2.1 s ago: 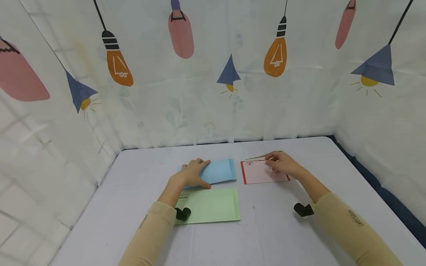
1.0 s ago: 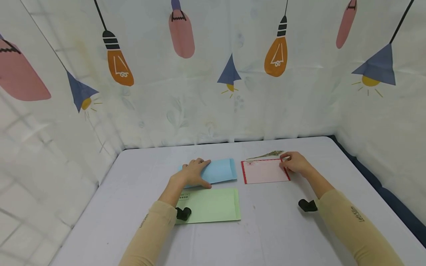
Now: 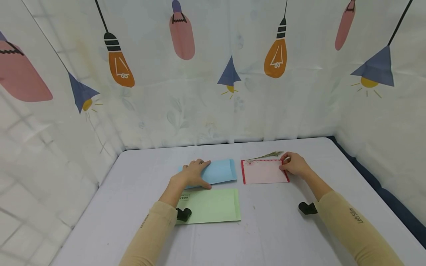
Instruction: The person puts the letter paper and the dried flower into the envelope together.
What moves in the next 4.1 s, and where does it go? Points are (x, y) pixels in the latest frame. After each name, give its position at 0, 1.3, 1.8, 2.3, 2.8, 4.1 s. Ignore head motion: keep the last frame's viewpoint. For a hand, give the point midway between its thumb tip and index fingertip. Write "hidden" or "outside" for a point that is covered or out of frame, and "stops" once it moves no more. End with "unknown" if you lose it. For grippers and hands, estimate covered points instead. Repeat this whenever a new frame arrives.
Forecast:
pink letter paper with red border: (265, 171) (263, 169) (258, 167) (255, 168) (253, 169) (242, 169)
right hand: (276, 165) (276, 160) (272, 158) (267, 159) (264, 160) (250, 162)

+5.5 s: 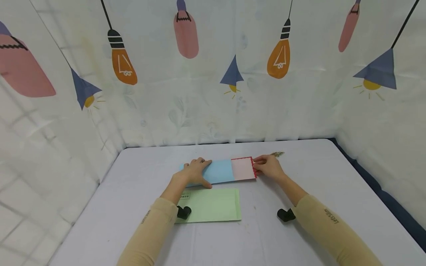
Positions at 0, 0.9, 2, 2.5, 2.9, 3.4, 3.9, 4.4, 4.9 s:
right hand: (248, 165) (242, 166) (233, 167) (228, 168) (226, 168) (234, 165) (251, 158) (270, 152) (275, 151)

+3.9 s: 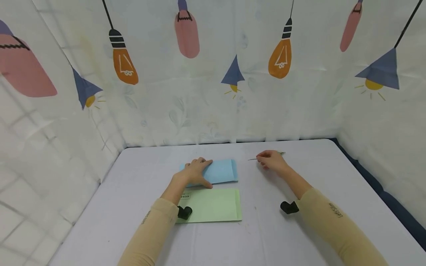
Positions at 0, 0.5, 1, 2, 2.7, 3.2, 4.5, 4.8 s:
dried flower sprig: (254, 159) (254, 159) (272, 155) (269, 154) (270, 152) (264, 159) (256, 172) (252, 171)
right hand: (252, 158) (271, 152) (276, 152) (275, 159) (274, 160) (268, 166) (260, 174) (256, 173)

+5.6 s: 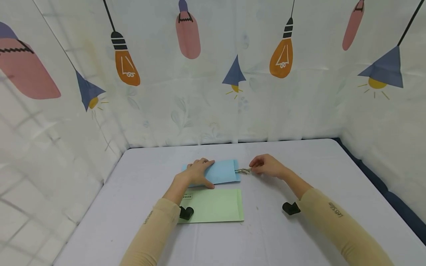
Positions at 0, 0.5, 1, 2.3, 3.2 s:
right hand: (246, 170) (242, 171) (238, 170) (236, 169) unknown

